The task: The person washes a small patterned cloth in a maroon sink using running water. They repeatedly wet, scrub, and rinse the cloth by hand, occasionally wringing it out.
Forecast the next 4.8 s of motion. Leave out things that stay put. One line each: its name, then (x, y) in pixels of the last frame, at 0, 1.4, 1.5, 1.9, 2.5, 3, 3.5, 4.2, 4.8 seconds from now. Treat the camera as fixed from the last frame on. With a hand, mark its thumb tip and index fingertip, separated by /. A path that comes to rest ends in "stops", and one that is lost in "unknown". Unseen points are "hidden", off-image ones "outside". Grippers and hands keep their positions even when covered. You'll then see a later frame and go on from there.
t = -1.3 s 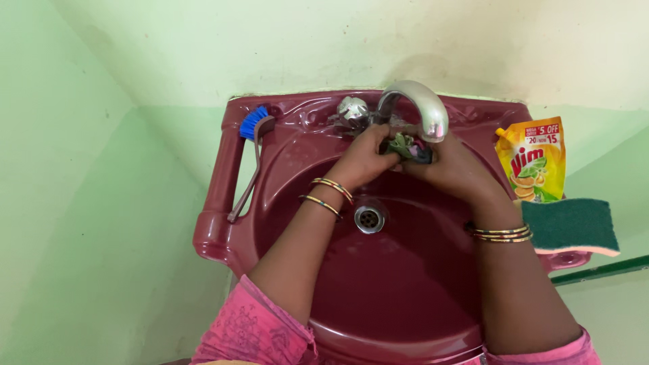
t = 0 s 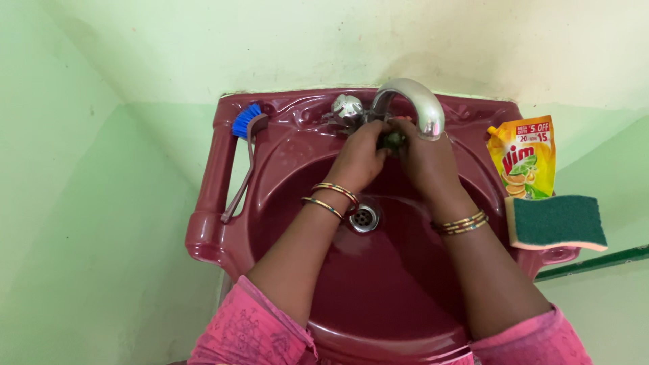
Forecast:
small dark green patterned cloth: (392, 140) (423, 146) (437, 143) (399, 132) (399, 130) (401, 122) (415, 119) (402, 115) (399, 123)
left hand: (386, 152)/(391, 126) (413, 176)/(420, 132) (416, 178)/(423, 137) (396, 162)/(396, 131) (396, 165)/(404, 138) (394, 155)/(393, 118) (398, 165)/(398, 130) (398, 168)/(398, 142) (400, 170)/(402, 136)
right hand: (403, 140)/(395, 121) (421, 144)/(442, 119) (429, 150)/(450, 129) (408, 137)/(403, 115) (408, 139)/(410, 115) (398, 118)/(395, 100) (421, 124)/(417, 103) (412, 119)/(410, 99) (397, 121)/(396, 115)

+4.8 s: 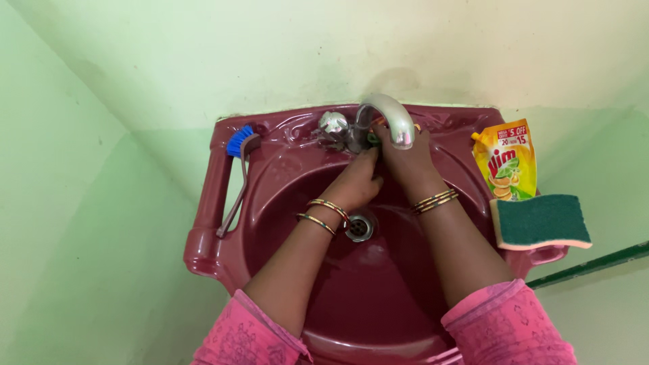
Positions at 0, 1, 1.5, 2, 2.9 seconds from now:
small dark green patterned cloth: (377, 135) (375, 134) (382, 128) (385, 127) (428, 116)
left hand: (382, 180)/(382, 147) (376, 177)/(375, 145) (382, 174)/(384, 138) (382, 171)/(385, 138) (395, 181)/(404, 144)
right hand: (376, 134)/(374, 128) (381, 131)/(378, 120) (390, 128)/(388, 110) (389, 123)/(387, 105) (432, 133)/(439, 114)

